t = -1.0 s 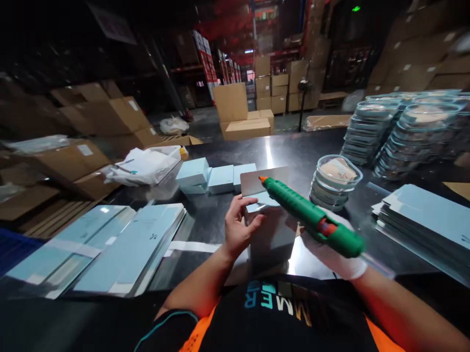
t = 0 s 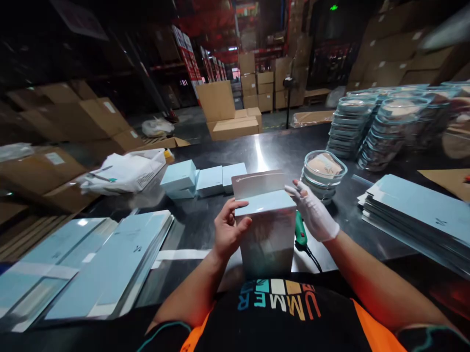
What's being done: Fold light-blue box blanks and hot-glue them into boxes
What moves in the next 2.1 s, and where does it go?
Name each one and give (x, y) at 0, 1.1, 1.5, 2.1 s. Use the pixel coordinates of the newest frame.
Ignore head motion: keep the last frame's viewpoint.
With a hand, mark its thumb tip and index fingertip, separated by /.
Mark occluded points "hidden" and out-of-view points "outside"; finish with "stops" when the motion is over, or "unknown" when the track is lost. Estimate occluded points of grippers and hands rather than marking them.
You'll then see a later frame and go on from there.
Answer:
light-blue cardboard box: (266, 227) (249, 150) (324, 170) (256, 215)
clear round lidded container: (325, 167) (325, 168) (319, 175) (302, 191)
left hand: (250, 219)/(245, 206) (249, 186)/(245, 180) (304, 189)/(312, 193) (245, 239)/(227, 218)
right hand: (290, 191)/(283, 181) (324, 178)/(325, 173) (341, 169)/(339, 176) (314, 179)/(316, 182)

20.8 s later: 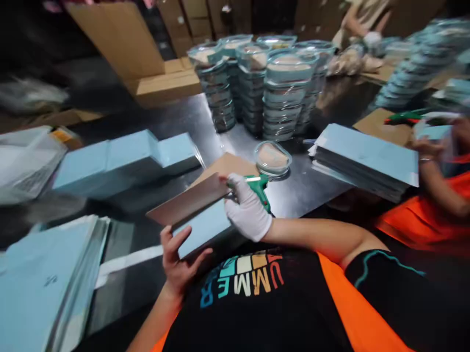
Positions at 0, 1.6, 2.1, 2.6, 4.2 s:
green hot glue gun: (259, 187) (227, 201) (242, 190) (252, 182) hidden
light-blue cardboard box: (202, 223) (216, 198) (203, 196) (206, 200) (225, 173)
left hand: (218, 223)/(205, 215) (215, 208)/(201, 199) (205, 205)/(193, 194) (179, 202)/(181, 190) (210, 195)/(209, 192)
right hand: (222, 202)/(213, 177) (234, 212)/(238, 211) unknown

